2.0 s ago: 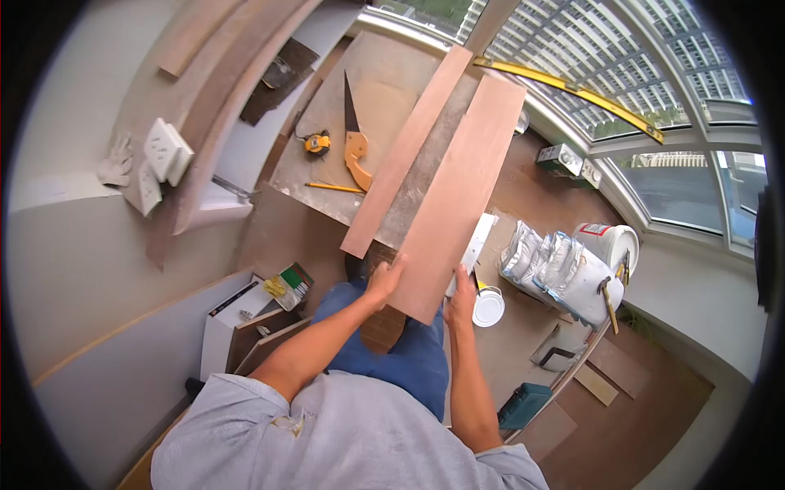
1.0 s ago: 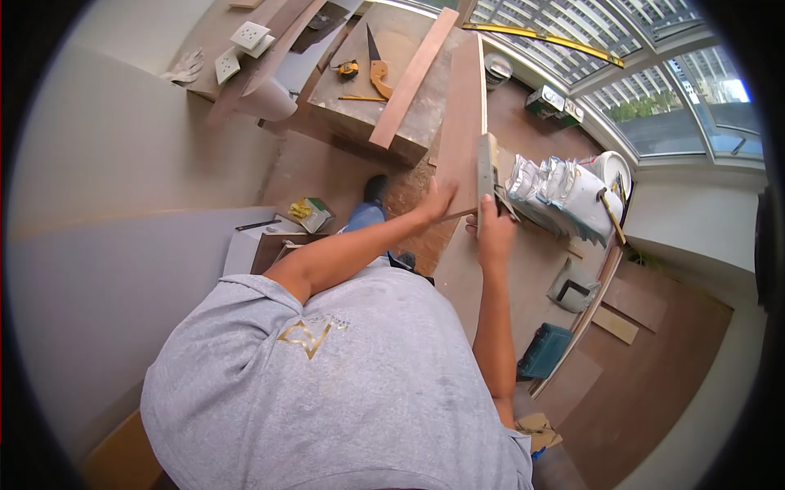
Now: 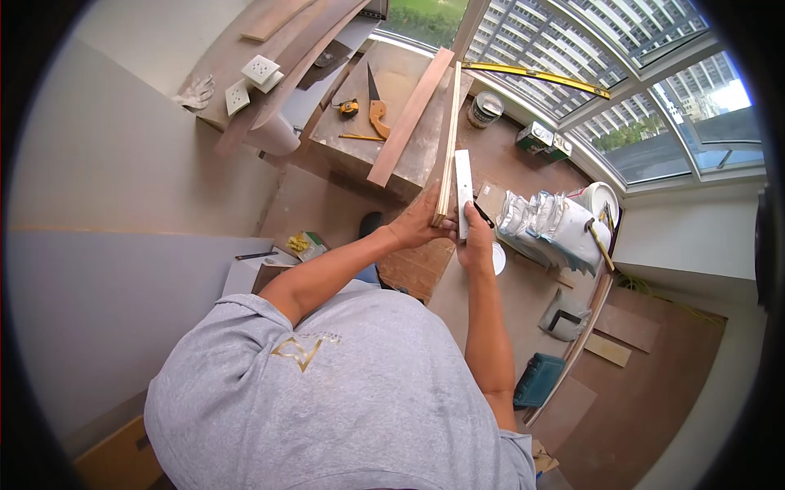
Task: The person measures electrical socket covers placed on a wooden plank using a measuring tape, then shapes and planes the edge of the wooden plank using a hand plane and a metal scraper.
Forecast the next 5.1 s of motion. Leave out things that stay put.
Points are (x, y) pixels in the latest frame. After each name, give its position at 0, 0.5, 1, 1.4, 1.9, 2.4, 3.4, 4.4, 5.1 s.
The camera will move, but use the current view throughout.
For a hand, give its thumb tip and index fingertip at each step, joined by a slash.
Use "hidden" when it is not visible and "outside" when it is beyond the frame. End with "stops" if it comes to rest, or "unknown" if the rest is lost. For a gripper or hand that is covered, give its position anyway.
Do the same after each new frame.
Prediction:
wide plywood plank: (449, 142) (443, 121) (441, 112) (449, 92) (449, 83) (443, 100) (445, 98) (447, 86) (446, 105)
hand plane with teal grip: (466, 194) (453, 187) (438, 161) (447, 163) (452, 150) (436, 147) (438, 145) (446, 122) (462, 63)
left hand: (452, 231)/(443, 174) (423, 200)/(419, 167) (422, 183)/(419, 155) (431, 166)/(424, 141) (435, 155)/(430, 130) (438, 152)/(431, 124) (436, 154)/(430, 127) (434, 154)/(429, 126) (427, 159)/(429, 128)
right hand: (469, 200)/(456, 205) (449, 196)/(446, 202) (427, 172)/(434, 171) (435, 170)/(443, 171) (439, 160)/(446, 160) (427, 156)/(434, 155) (429, 151)/(436, 152) (436, 125)/(445, 129) (453, 68)/(465, 74)

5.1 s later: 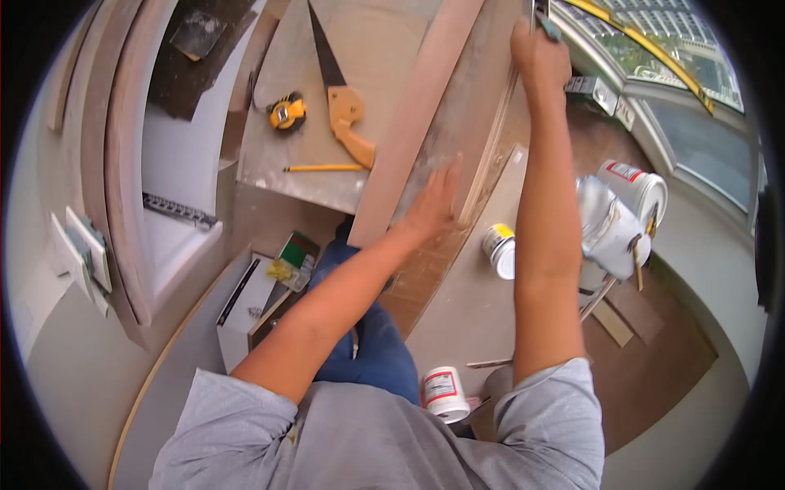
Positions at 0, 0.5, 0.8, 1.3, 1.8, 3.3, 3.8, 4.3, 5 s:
wide plywood plank: (493, 96) (493, 89) (488, 90) (498, 81) (499, 79) (497, 77) (493, 100) (492, 70) (494, 85)
hand plane with teal grip: (540, 12) (490, 197) (525, 73) (500, 174) outside outside (466, 251) (538, 3) (497, 168)
left hand: (449, 212)/(457, 155) (460, 207)/(457, 153) (457, 205)/(459, 154) (462, 203)/(458, 152) (451, 204)/(459, 148) (449, 207)/(458, 150) (459, 206)/(460, 154) (448, 207)/(457, 154) (459, 206)/(459, 153)
right hand: (520, 21)/(539, 33) (470, 211)/(484, 214) (504, 100)/(523, 106) (474, 192)/(489, 196) outside outside (447, 251)/(462, 254) (521, 15)/(542, 29) (473, 192)/(489, 196)

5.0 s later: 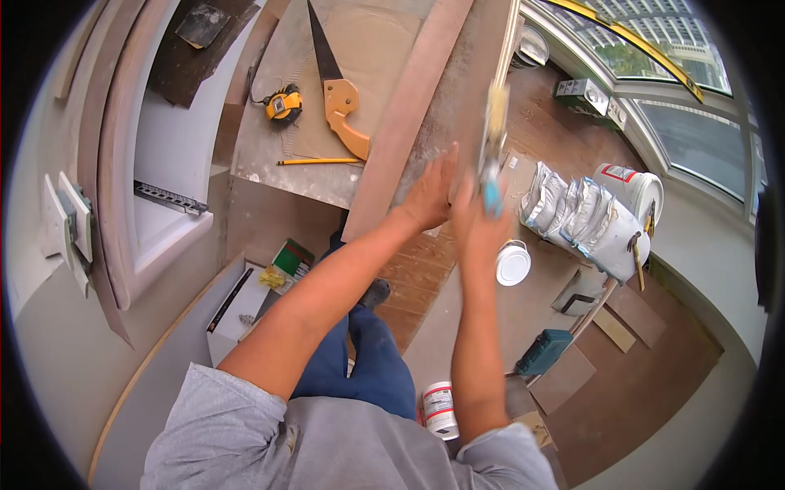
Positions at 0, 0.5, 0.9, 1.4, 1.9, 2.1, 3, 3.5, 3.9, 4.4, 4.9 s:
wide plywood plank: (486, 73) (489, 47) (496, 47) (497, 37) (494, 46) (490, 63) (484, 60) (480, 78) stops
hand plane with teal grip: (493, 149) (523, 23) outside (514, 63) outside outside (527, 6) (528, 7) (461, 242) (506, 94) (523, 55)
right hand: (470, 174)/(486, 179) (501, 43)/(524, 52) outside (495, 69)/(515, 78) outside outside/(535, 5) (506, 19)/(527, 32) (508, 10)/(533, 23) (444, 249)/(458, 252) (480, 117)/(498, 127) (499, 81)/(517, 94)

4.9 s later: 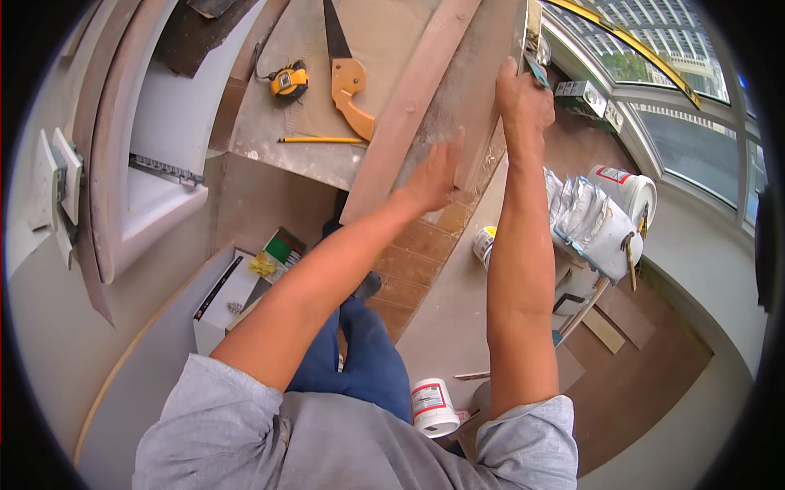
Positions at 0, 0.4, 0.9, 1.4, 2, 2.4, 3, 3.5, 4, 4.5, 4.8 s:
wide plywood plank: (491, 67) (495, 72) (495, 66) (490, 62) (492, 60) (498, 54) (495, 59) (506, 39) (500, 42) (502, 34) (505, 37)
hand plane with teal grip: (534, 47) (466, 227) (510, 120) (536, 16) (518, 68) (480, 202) outside (513, 105) outside outside outside
right hand: (509, 68)/(525, 83) (451, 231)/(465, 232) (486, 145)/(496, 152) (511, 40)/(529, 53) (495, 97)/(511, 105) (458, 212)/(475, 211) outside/(544, 6) (494, 105)/(509, 114) outside (521, 3)/(535, 18) outside

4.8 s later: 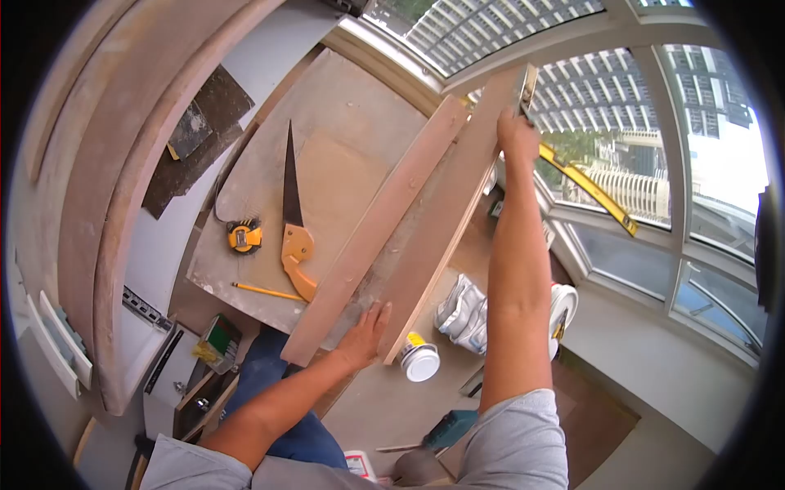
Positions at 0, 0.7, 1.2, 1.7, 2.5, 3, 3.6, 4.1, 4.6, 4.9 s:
wide plywood plank: (449, 208) (409, 283) (422, 253) (427, 246) (429, 243) (424, 238) (423, 245) (426, 243) stops
hand plane with teal grip: (525, 96) (501, 166) (442, 287) (525, 109) (527, 103) (491, 196) (486, 204) (524, 113) (456, 264) (519, 121)
left hand: (377, 342)/(387, 299) (371, 408)/(356, 364) (376, 367)/(367, 332) stops
right hand: (511, 103)/(522, 120) (479, 179)/(488, 191) (422, 296)/(433, 298) (508, 123)/(515, 137) (509, 114)/(515, 130) (470, 209)/(479, 215) (461, 225)/(472, 230) (508, 122)/(515, 136) (439, 269)/(454, 268) (501, 134)/(507, 148)

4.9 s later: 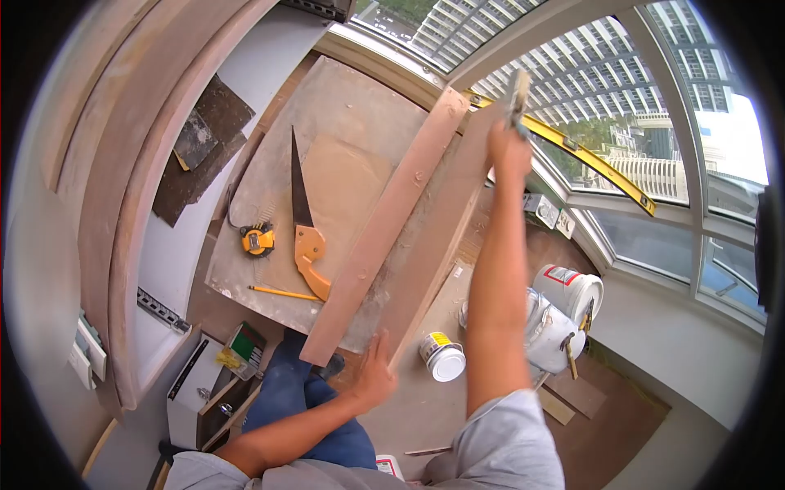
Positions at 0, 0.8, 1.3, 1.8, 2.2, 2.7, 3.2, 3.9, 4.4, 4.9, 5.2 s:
hand plane with teal grip: (516, 103) (494, 183) (510, 125) (516, 106) (519, 102) (438, 306) (527, 85) (499, 175) (521, 110) (520, 79) (500, 153)
right hand: (499, 117)/(509, 132) (472, 203)/(486, 209) (490, 146)/(502, 156) (498, 124)/(506, 139) (500, 118)/(512, 132) (416, 319)/(431, 318) (508, 98)/(518, 110) (480, 187)/(490, 195) (501, 123)/(513, 136) (506, 88)/(521, 105) (479, 179)/(492, 186)

